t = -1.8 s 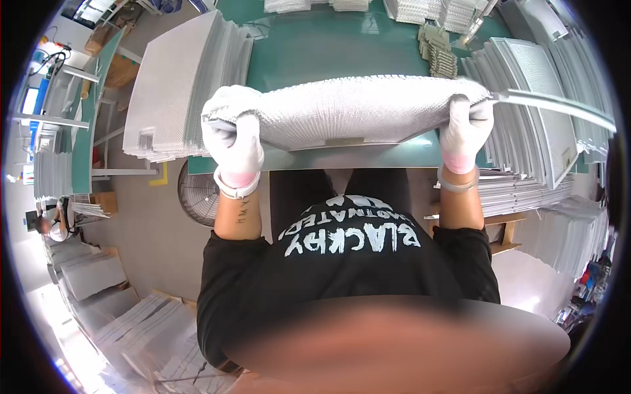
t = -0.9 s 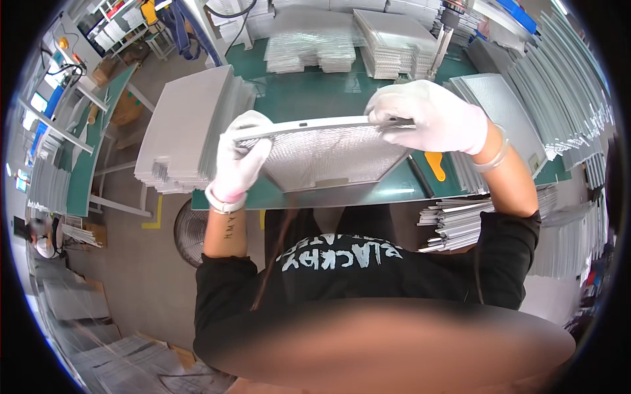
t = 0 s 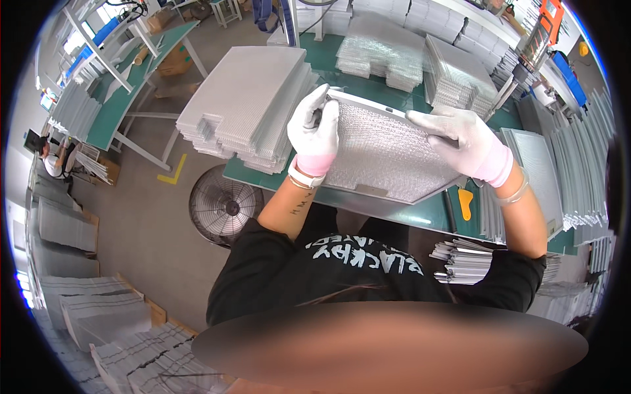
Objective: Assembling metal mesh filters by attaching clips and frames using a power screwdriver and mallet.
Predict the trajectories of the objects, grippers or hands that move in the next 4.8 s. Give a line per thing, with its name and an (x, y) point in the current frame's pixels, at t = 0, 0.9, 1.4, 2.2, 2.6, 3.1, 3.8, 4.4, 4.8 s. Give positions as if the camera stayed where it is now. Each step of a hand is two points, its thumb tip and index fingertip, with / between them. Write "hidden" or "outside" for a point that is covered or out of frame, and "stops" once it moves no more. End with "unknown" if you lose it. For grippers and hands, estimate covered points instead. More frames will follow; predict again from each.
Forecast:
framed metal mesh filter: (380, 153) (329, 119) (409, 133) (377, 128) (378, 127) (371, 126) (382, 121) stops
small mallet with black handle: (449, 207) (446, 196) (446, 192) (511, 185) (489, 182) (449, 193) stops
orange power screwdriver with screw feeder: (537, 41) (537, 41) (537, 41) (537, 41) (537, 41) (517, 80) (517, 85) (487, 108) (492, 97)
left hand: (335, 105)/(324, 87) (306, 113)/(302, 94) (373, 89)/(396, 76) (459, 164)/(467, 129) (458, 162)/(469, 125) (455, 160)/(446, 157) (464, 155)/(461, 150) (458, 161)/(454, 151) (463, 159)/(464, 146)
right hand: (440, 141)/(409, 113) (527, 310)/(529, 306) (449, 210)/(456, 204) (499, 228)/(515, 199) (487, 231)/(492, 200) (536, 47)/(566, 44) (554, 44)/(529, 30) (526, 68)/(495, 43) (532, 74)/(504, 44)

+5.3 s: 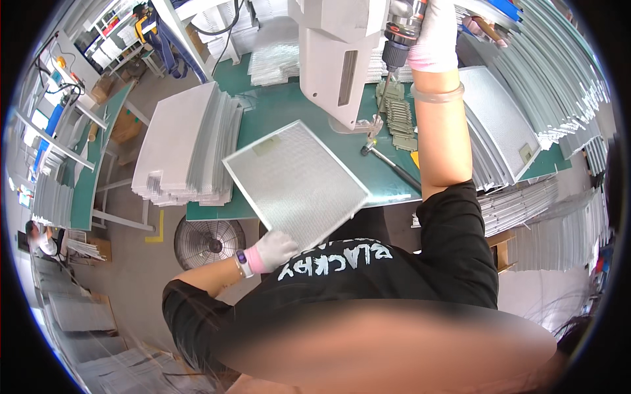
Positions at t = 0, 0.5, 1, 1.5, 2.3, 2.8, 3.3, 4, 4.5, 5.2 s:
framed metal mesh filter: (298, 184) (327, 203) (344, 216) (346, 219) (353, 220) (306, 183) (303, 186) (302, 187) (300, 191) (310, 156)
small mallet with black handle: (392, 166) (392, 166) (392, 166) (392, 166) (392, 166) (392, 166) (388, 156) (320, 116) (283, 137) (296, 196)
orange power screwdriver with screw feeder: (404, 22) (385, 48) (363, 78) (358, 98) (362, 105) (448, 9) outside stops
left hand: (291, 253)/(291, 248) (306, 180)/(293, 158) (325, 202)/(317, 200) (329, 213)/(327, 196) (336, 214)/(336, 194) (304, 131)/(293, 125) (249, 221)/(242, 209) (255, 237)/(264, 236) (259, 245)/(264, 237) (270, 228)/(257, 212)
right hand: outside (403, 2)/outside (370, 38)/(346, 76) (352, 79)/(321, 92) (357, 113)/(319, 96) outside (398, 170)/(395, 150) (332, 136)/(325, 114) (293, 147)/(284, 131) (318, 206)/(303, 191)

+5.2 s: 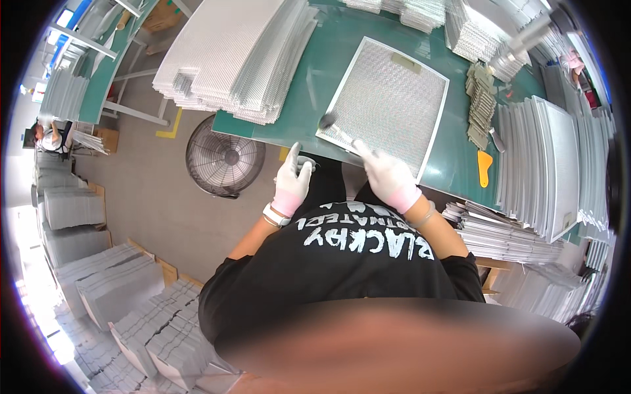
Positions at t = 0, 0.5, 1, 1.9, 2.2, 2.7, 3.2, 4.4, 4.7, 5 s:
framed metal mesh filter: (386, 106) (386, 106) (390, 108) (385, 137) (467, 167) hidden hidden hidden hidden hidden
small mallet with black handle: (351, 142) (414, 148) (434, 206) hidden hidden (462, 152) stops
notched fine mesh sheet: hidden hidden (225, 32) (225, 32) (225, 32) (219, 27) (176, 7) (384, 99) (384, 92) (384, 92)
left hand: (308, 165)/(297, 143) (313, 154)/(312, 138) (319, 147)/(320, 129) (338, 193)/(338, 192) (232, 92)/(208, 70) (219, 83)/(195, 63) (129, 47)/(133, 37) (363, 134)/(356, 102) stops
right hand: (373, 163)/(363, 141) (422, 178)/(419, 153) (436, 227)/(437, 204) (443, 135)/(445, 118) (523, 238)/(546, 219) unknown

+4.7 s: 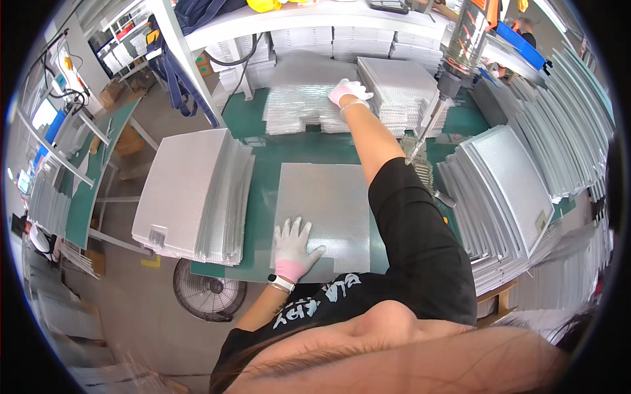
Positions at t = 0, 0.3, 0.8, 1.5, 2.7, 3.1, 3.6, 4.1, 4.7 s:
notched metal mesh sheet: (311, 87) (305, 81) (310, 83) (314, 153) (324, 208) (322, 208) (326, 209) (326, 209) hidden
notched metal mesh sheet: (401, 81) (401, 81) (401, 81) (401, 81) (401, 81) (401, 81) (401, 81) (397, 76) (340, 199)
left hand: (322, 248)/(307, 222) (324, 248)/(309, 223) (322, 242)/(307, 217) (263, 216)/(277, 205) (296, 247)/(276, 229) (297, 248)/(276, 230) (297, 248)/(288, 224) (296, 250)/(288, 226) (308, 248)/(307, 229)
right hand: (338, 91)/(347, 86) (327, 53)/(330, 40) (337, 68)/(334, 56) (384, 163)/(372, 145) (363, 241)/(367, 219) (363, 240)/(366, 219) (395, 114)/(405, 109) (421, 55)/(443, 59) (335, 277)/(375, 233)

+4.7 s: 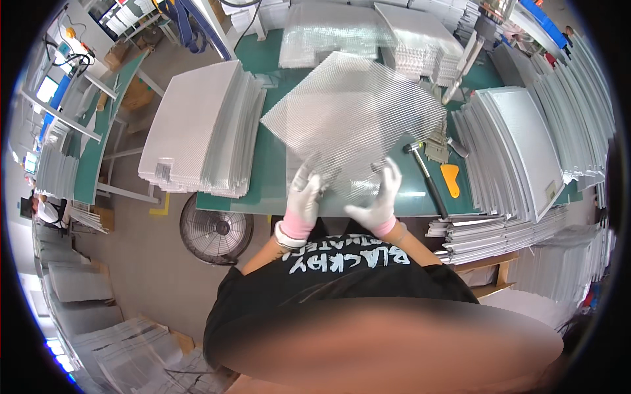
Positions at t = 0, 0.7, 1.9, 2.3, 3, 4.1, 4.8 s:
notched metal mesh sheet: (350, 120) (330, 140) (338, 145) (337, 167) (335, 170) stops
olive plastic latch clip: hidden hidden (435, 148) (434, 151) (350, 235) (345, 232) (343, 229)
left hand: (315, 177)/(315, 159) (310, 168)/(290, 138) (311, 166)/(305, 137) (316, 192)/(307, 165) (319, 220)/(324, 222) (323, 224)/(329, 225) (327, 226)/(334, 230)
right hand: (342, 208)/(385, 163) (374, 175)/(388, 150) (439, 137)/(441, 131) (434, 144)/(441, 141) (354, 237)/(353, 229) (352, 230)/(352, 231) (346, 230)/(345, 236)

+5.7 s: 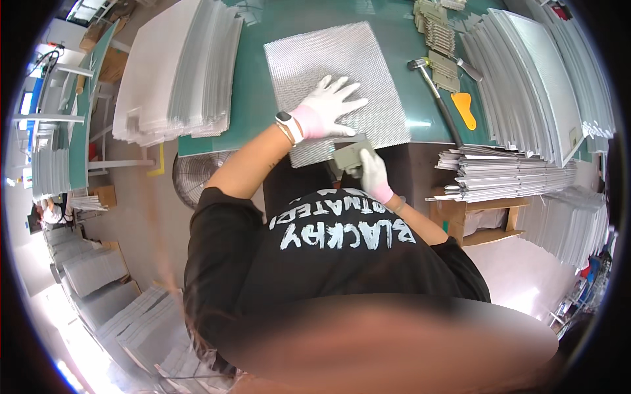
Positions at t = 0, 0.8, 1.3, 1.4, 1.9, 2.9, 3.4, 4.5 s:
notched metal mesh sheet: (333, 89) (339, 108) (340, 103) (341, 102) (337, 66) (335, 58) stops
olive plastic latch clip: (351, 156) (375, 158) (370, 155) (369, 156) (351, 112) (340, 105) stops
bendable aluminum frame strip: hidden hidden hidden hidden hidden (464, 170) (342, 169) (374, 149)
left hand: (354, 129)/(366, 101) (372, 146)/(383, 124) (374, 139)/(382, 118) (375, 139)/(382, 120) (362, 103)/(369, 88) (370, 174)/(376, 170) (198, 135)/(236, 141) (312, 101)/(301, 78)
right hand: (364, 150)/(354, 158) (380, 141)/(371, 140) (387, 143)/(373, 143) (385, 144)/(373, 144) (412, 156)/(414, 156) (419, 177)/(414, 174) (468, 157)/(451, 147) (338, 73)/(333, 73)

